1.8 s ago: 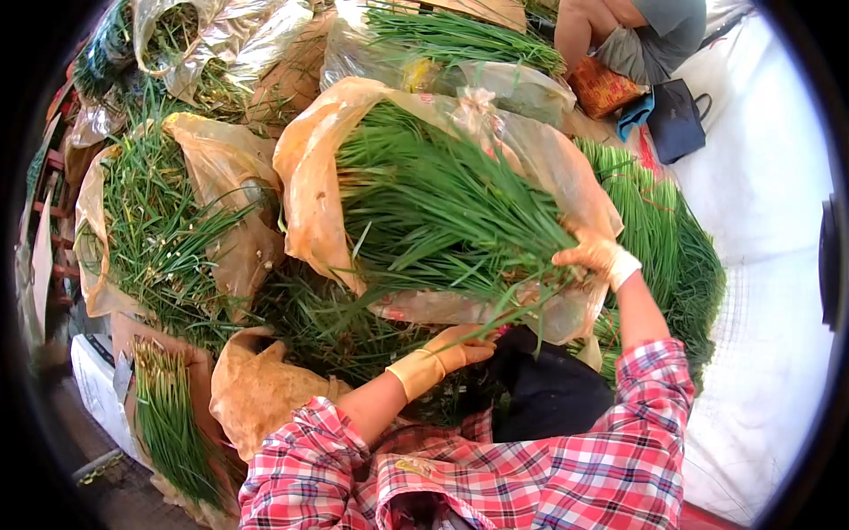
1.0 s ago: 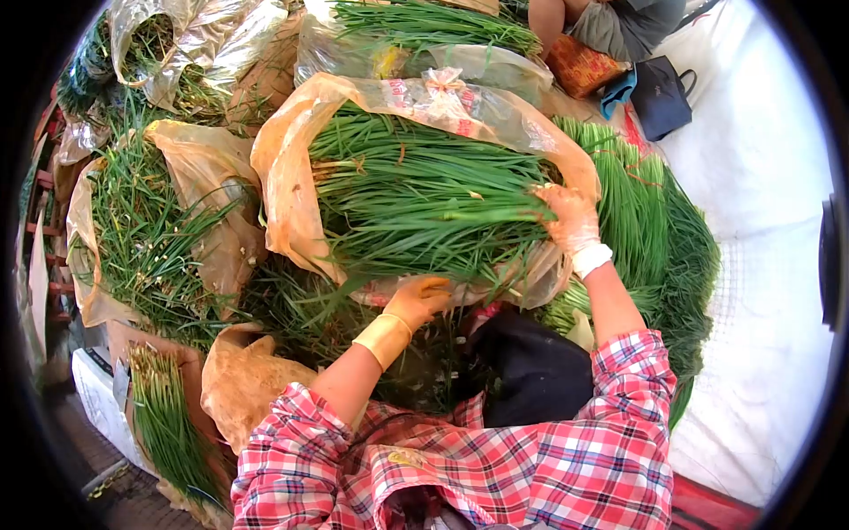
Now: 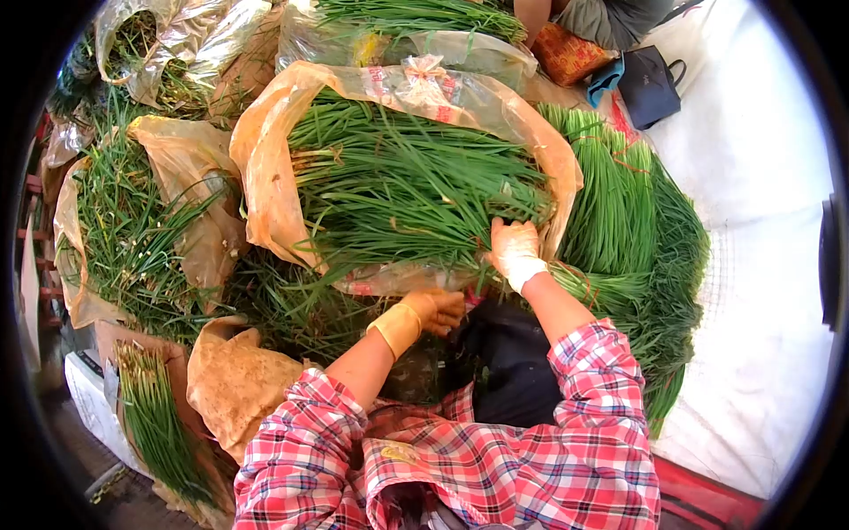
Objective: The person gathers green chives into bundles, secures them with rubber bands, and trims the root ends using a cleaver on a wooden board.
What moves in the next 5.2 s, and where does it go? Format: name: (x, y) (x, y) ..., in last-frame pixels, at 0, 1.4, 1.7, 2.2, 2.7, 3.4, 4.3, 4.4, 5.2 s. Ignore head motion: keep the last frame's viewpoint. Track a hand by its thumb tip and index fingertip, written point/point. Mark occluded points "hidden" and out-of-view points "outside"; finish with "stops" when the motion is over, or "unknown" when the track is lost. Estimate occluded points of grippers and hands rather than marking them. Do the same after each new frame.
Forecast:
handful of green chives: (424, 232) (402, 248) (300, 315) (199, 339) (207, 390) (130, 389) (91, 408) (88, 425) (101, 411)
left hand: (461, 292)/(458, 297) (431, 235)/(439, 235) (330, 354)/(338, 324) (273, 384)/(271, 349) (281, 430)/(258, 357) (113, 387)/(106, 365) unknown
right hand: (487, 257)/(504, 226) (463, 267)/(460, 244) (487, 218)/(488, 221) (367, 390)/(352, 315) (261, 452)/(253, 420) (248, 448)/(248, 417) (259, 476)/(216, 393) (255, 472)/(240, 448) (264, 387)/(256, 364)

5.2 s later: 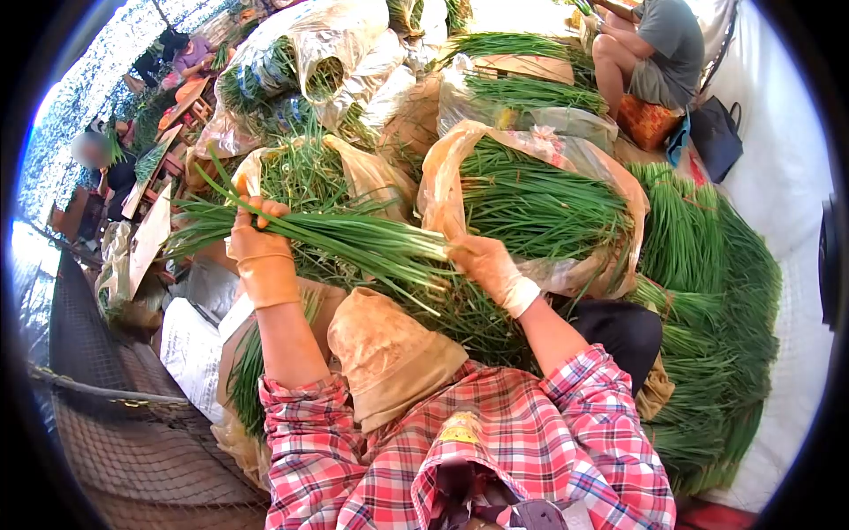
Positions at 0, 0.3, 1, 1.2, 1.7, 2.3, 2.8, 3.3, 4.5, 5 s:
handful of green chives: (318, 235) (316, 238) (308, 239) (319, 219) (442, 225) (339, 246) (347, 236) (341, 236) (344, 245) (295, 257)
left hand: (239, 198)/(244, 192) (236, 204)/(238, 189) (234, 202)/(236, 185) (283, 180)/(286, 167) (389, 257)/(416, 249) (331, 222)/(336, 206) (367, 221)/(366, 202) (378, 231)/(382, 215) (382, 232)/(379, 223) (347, 253)/(344, 246)
right hand: (452, 254)/(447, 248) (470, 274)/(462, 240) (482, 286)/(501, 216) (399, 283)/(412, 212) (446, 260)/(432, 262) (506, 257)/(497, 251) (462, 279)/(464, 263) (478, 275)/(474, 281) (439, 305)/(438, 271) (471, 224)/(458, 230)

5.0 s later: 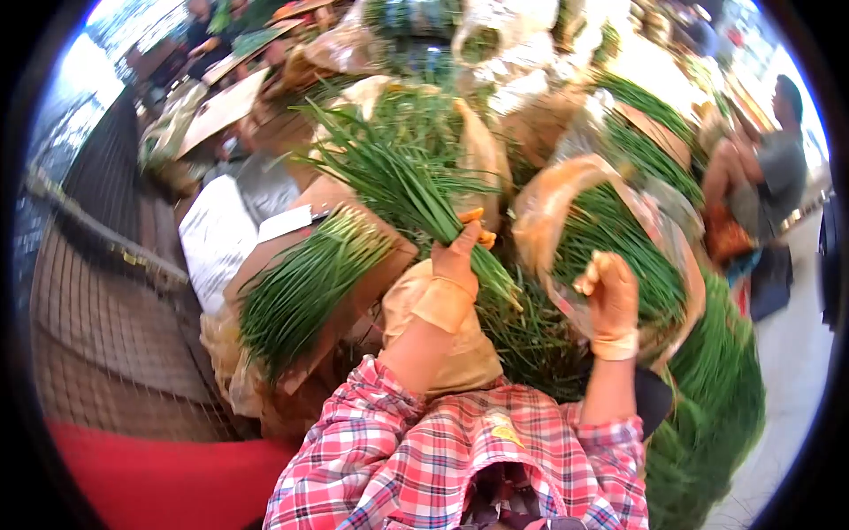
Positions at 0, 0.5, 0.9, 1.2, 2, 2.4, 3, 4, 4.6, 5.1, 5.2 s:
handful of green chives: (418, 199) (251, 279) (274, 265) hidden hidden hidden hidden hidden hidden hidden hidden
large bundle of green chives: (312, 281) (312, 281) (288, 277) (305, 274) (311, 276) (309, 279) (307, 277) (302, 273) (304, 300) (311, 297) (312, 297)
red tie band: hidden hidden (359, 311) (359, 311) (359, 311) (361, 310) hidden (316, 240) (326, 254) (332, 266) (334, 264)
left hand: (475, 223)/(472, 214) (305, 268)/(309, 255) (330, 268)/(312, 216) (336, 267)/(312, 225) (350, 266)/(319, 225) (348, 286)/(315, 234) (335, 277)/(313, 231) (297, 223)/(295, 209) (322, 253)/(321, 246) (317, 253)/(309, 261) (321, 251)/(312, 258)
right hand: (609, 260)/(591, 258) (352, 242)/(333, 232) (341, 240)/(334, 231) (356, 192)/(371, 176) (383, 198)/(396, 207) (358, 276)/(364, 272) (374, 284)/(374, 285) (316, 239)/(319, 235) (331, 267)/(339, 262) stops

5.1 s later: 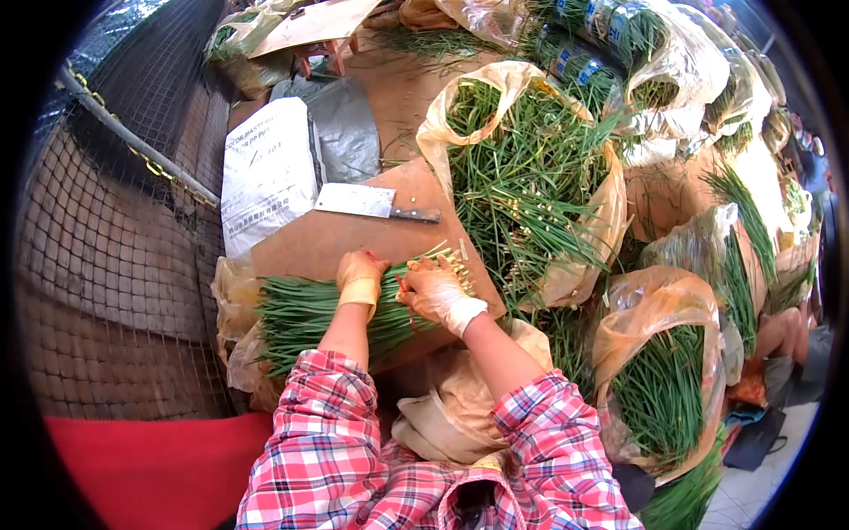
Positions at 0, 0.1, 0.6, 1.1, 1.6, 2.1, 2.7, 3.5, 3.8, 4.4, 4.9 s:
large bundle of green chives: (358, 305) (361, 305) (367, 301) (356, 308) (350, 313) (347, 311) (346, 311) (350, 311) (323, 276) (408, 205) (391, 220)
red tie band: (398, 285) (401, 282) (409, 289) (398, 287) (418, 307) (417, 306) (412, 306) (406, 315) hidden hidden hidden
left hand: (385, 262)/(372, 266) (391, 261)/(377, 263) (418, 251)/(404, 251) (410, 257)/(406, 256) (411, 263)/(407, 259) (413, 261)/(411, 263) (408, 265)/(403, 266) (370, 337)/(400, 323) (350, 321)/(373, 304) (384, 310)/(384, 287) (390, 304)/(384, 277)
right hand: (399, 298)/(407, 289) (399, 297)/(407, 288) (402, 298)/(408, 286) (394, 300)/(398, 301) (403, 282)/(405, 286) (405, 278)/(404, 282) (421, 318)/(416, 258) (357, 278)/(381, 228) (367, 322)/(391, 255) (401, 337)/(400, 298) (405, 331)/(393, 310)

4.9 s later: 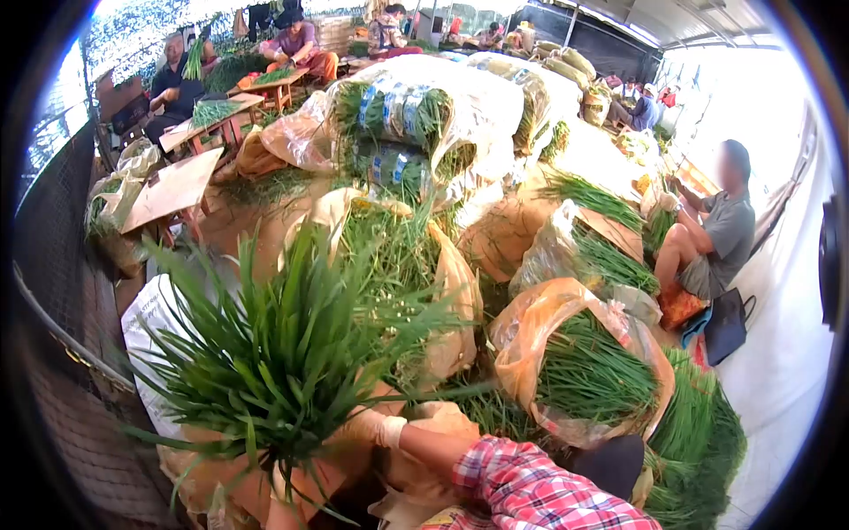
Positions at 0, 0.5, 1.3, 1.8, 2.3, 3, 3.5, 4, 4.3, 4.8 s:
large bundle of green chives: (281, 364) (341, 386) (333, 400) (346, 396) (341, 389) (355, 388) (358, 380) (357, 383) (363, 372) (348, 389)
red tie band: hidden hidden (297, 434) (318, 439) (313, 439) (307, 439) hidden hidden hidden (280, 458)
left hand: (309, 428)/(295, 411) (307, 455)/(276, 402) (317, 485)/(276, 451) (308, 447)/(279, 402) (313, 441)/(289, 415) (323, 458)/(287, 406) (320, 459)/(296, 408) (313, 431)/(293, 411) (340, 452)/(301, 403) (307, 416)/(309, 392)
right hand: (333, 446)/(316, 434) (328, 457)/(330, 460) (323, 460)/(326, 463) (336, 463)/(341, 466) (295, 437)/(299, 446) (393, 434)/(383, 422) (299, 438)/(296, 433) (291, 436)/(284, 431) (330, 437)/(313, 408) (454, 404)/(446, 383)

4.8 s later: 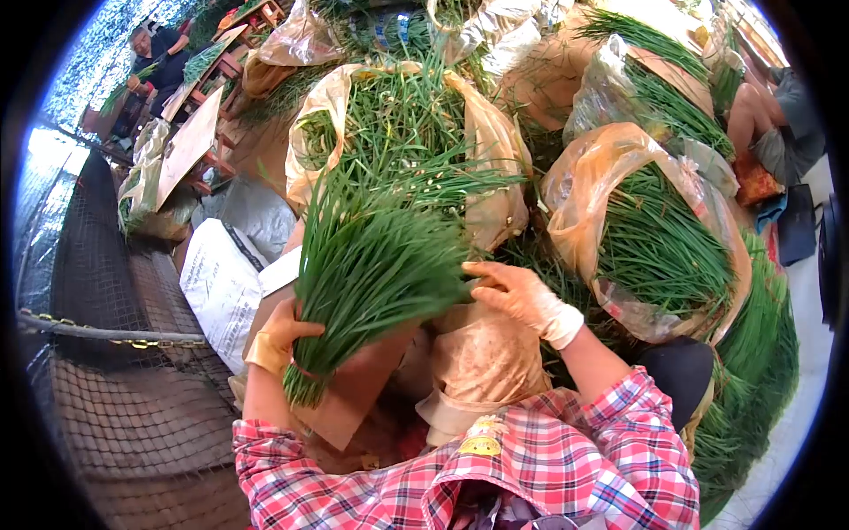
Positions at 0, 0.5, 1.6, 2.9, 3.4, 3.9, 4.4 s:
large bundle of green chives: (365, 285) (353, 321) (363, 322) (359, 325) (351, 331) stops
red tie band: (305, 375) (313, 399) hidden hidden hidden hidden hidden
left hand: (323, 326)/(325, 297) (324, 344)/(324, 331) (325, 344)/(330, 337) (330, 342)/(330, 335) (331, 340)/(328, 334) stops
right hand: (479, 295)/(468, 267) (436, 279)/(420, 268) (393, 207)/(383, 205) (411, 214)/(421, 212) (384, 262)/(392, 267) (373, 322)/(392, 314) (368, 347)/(363, 330)

